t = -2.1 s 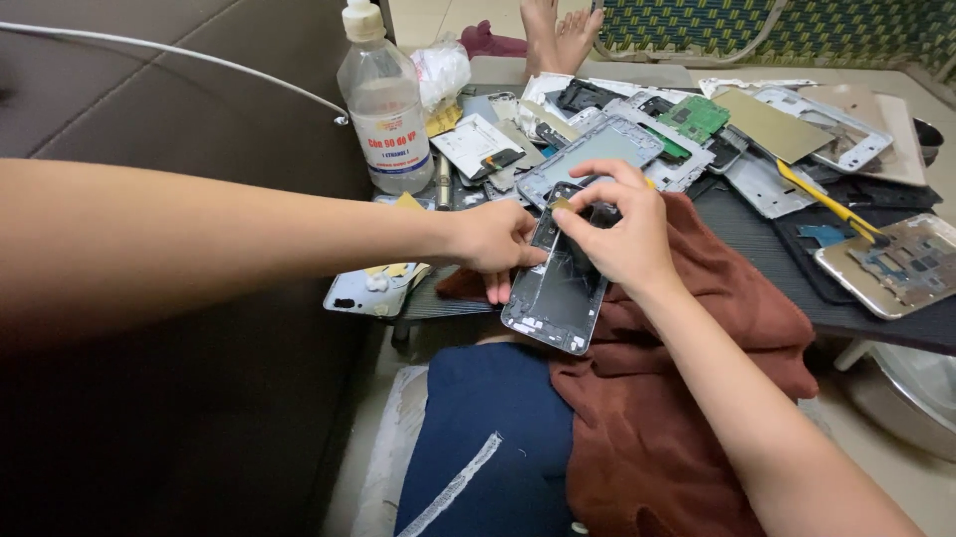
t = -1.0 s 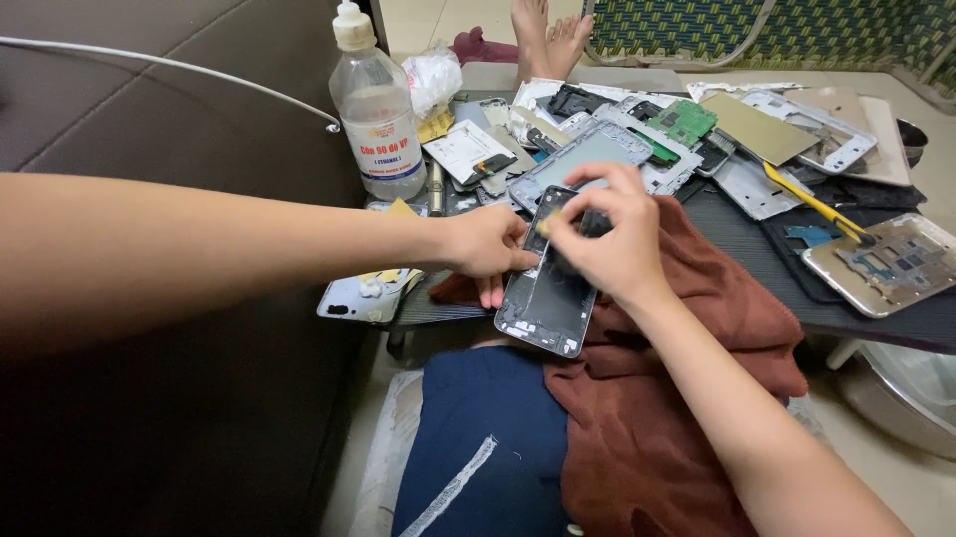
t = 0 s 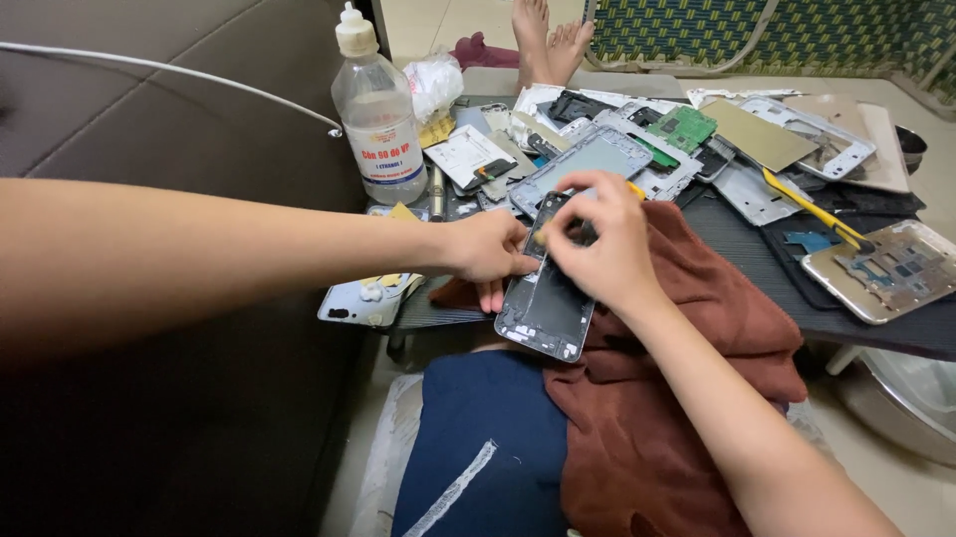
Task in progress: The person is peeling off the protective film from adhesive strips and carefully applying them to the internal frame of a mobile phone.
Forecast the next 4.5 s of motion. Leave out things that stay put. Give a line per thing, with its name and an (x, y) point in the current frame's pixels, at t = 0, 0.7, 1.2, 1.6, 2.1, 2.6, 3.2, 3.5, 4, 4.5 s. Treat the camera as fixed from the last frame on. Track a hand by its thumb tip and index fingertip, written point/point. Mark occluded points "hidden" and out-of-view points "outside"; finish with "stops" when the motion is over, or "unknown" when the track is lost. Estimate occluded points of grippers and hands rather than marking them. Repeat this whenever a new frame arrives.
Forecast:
black phone frame: (554, 282) (542, 287) (542, 300) (539, 296) (541, 296) (540, 300) (548, 282) (553, 272) (546, 277) (542, 278)
small yellow adhesive paper piece: (542, 236) (559, 226) (562, 219) (568, 224) (576, 223) (578, 224) (565, 265) (576, 258) (591, 241) (592, 243)
left hand: (531, 265)/(513, 267) (515, 270)/(500, 272) (512, 284)/(496, 282) (510, 285)/(496, 281) (515, 279)/(501, 277) (514, 285)/(502, 282) (517, 273)/(504, 277) (529, 262)/(517, 261) (520, 265)/(510, 267) (514, 263)/(506, 259)
right hand: (550, 224)/(558, 235) (565, 222)/(575, 225) (565, 214)/(577, 217) (573, 217)/(582, 222) (580, 219)/(587, 225) (586, 217)/(592, 222) (567, 260)/(575, 250) (577, 253)/(588, 246) (590, 235)/(603, 236) (588, 241)/(605, 239)

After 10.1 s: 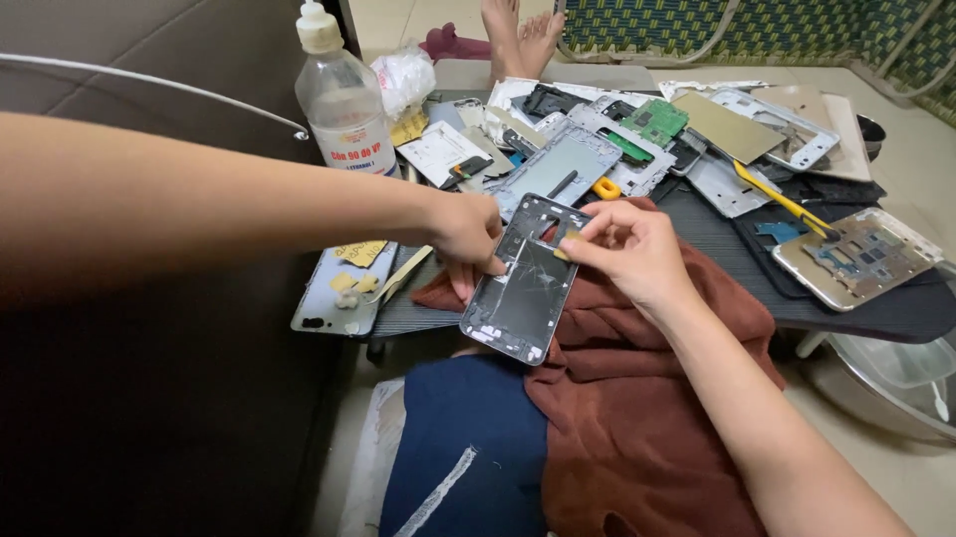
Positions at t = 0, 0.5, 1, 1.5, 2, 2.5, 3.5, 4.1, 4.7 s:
small yellow adhesive paper piece: (565, 249) (555, 255) (568, 214) (522, 203) (528, 200) (522, 206) (524, 212) (517, 221) (531, 199)
left hand: (499, 266)/(485, 266) (499, 258)/(486, 252) (505, 262)/(492, 252) (505, 261)/(492, 256) (507, 263)/(493, 254) (505, 264)/(493, 254) (507, 267)/(493, 251) (503, 263)/(489, 255) (521, 269)/(507, 265)
right hand: (566, 247)/(583, 239) (556, 254)/(567, 242) (564, 217)/(581, 209) (518, 209)/(532, 201) (526, 204)/(539, 204) (523, 205)/(538, 206) (523, 208)/(539, 211) (516, 215)/(529, 215) (525, 205)/(539, 205)

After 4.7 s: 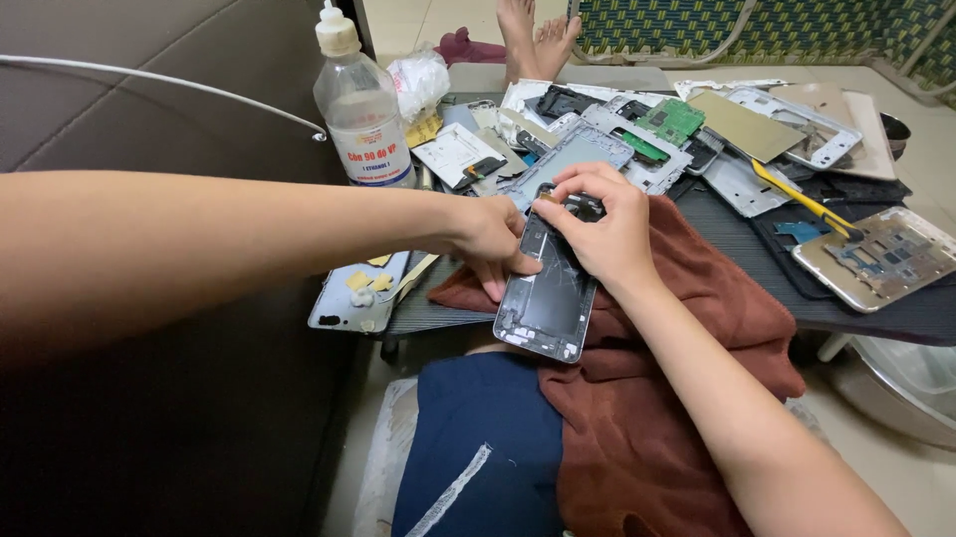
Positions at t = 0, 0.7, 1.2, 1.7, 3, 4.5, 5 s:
left hand: (534, 268)/(519, 264) (530, 273)/(517, 270) (532, 273)/(517, 270) (531, 275)/(516, 269) (532, 275)/(516, 269) (510, 278)/(500, 269) (507, 280)/(498, 273)

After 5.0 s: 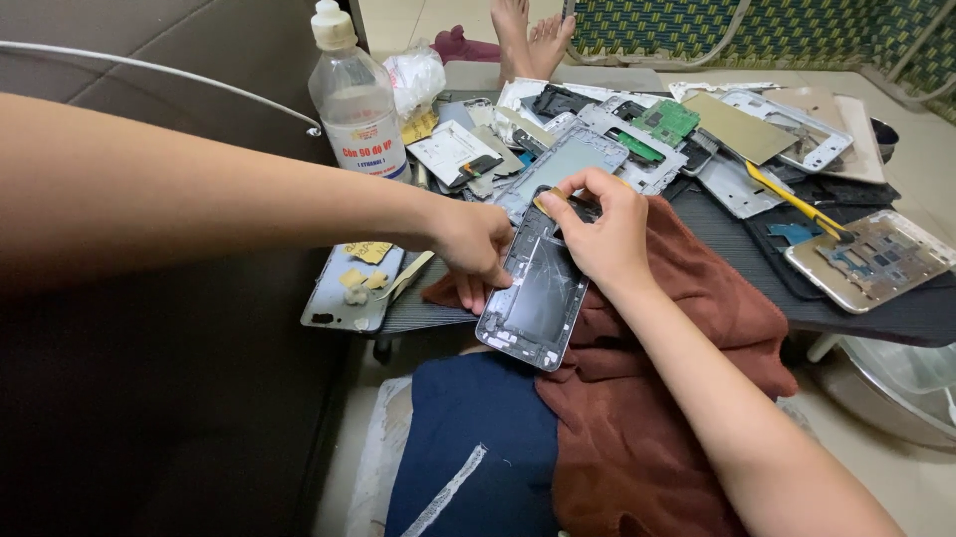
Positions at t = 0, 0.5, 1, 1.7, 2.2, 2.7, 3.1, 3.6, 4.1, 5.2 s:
black phone frame: (541, 283) (546, 280) (558, 253) (566, 278) (563, 272) (578, 312) (568, 312) (569, 309) (579, 280) (573, 286)
small yellow adhesive paper piece: (544, 201) (552, 201) (572, 253) (608, 224) (608, 226) (585, 225) (584, 233) (589, 229) (618, 209) (598, 221)
left hand: (504, 278)/(495, 272) (520, 274)/(507, 273) (529, 255)/(521, 259) (540, 273)/(530, 274) (534, 267)/(524, 269) (551, 298)/(541, 298) (534, 293)/(518, 302) (546, 270)/(518, 277) (557, 280)/(546, 276) (551, 286)/(547, 275)
right hand: (541, 196)/(553, 198) (548, 194)/(559, 195) (569, 254)/(581, 253) (603, 222)/(621, 220) (604, 225)/(623, 225) (582, 230)/(596, 229) (576, 244)/(593, 237) (581, 241)/(599, 236) (609, 214)/(625, 216) (587, 231)/(607, 224)

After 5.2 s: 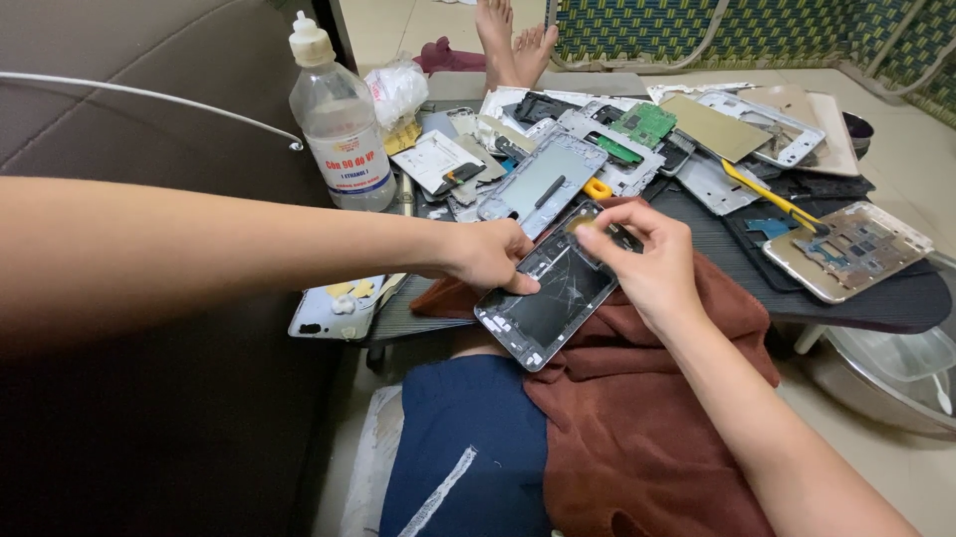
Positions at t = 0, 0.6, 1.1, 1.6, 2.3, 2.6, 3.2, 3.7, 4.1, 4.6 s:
black phone frame: (559, 288) (572, 273) (586, 281) (576, 284) stops
small yellow adhesive paper piece: (580, 224) (633, 205) (597, 228) (573, 240) stops
left hand: (537, 289)/(533, 278) (548, 299)/(530, 286) (539, 280)/(534, 263) (502, 272)/(503, 267) (414, 302)/(411, 309) (419, 307)/(413, 315) (501, 270)/(475, 287) (408, 283)/(394, 287) (407, 290)/(395, 287) (450, 277)/(433, 268)
right hand: (569, 233)/(589, 226) (623, 211)/(640, 214) (595, 226)/(604, 235) (572, 252)/(590, 254) stops

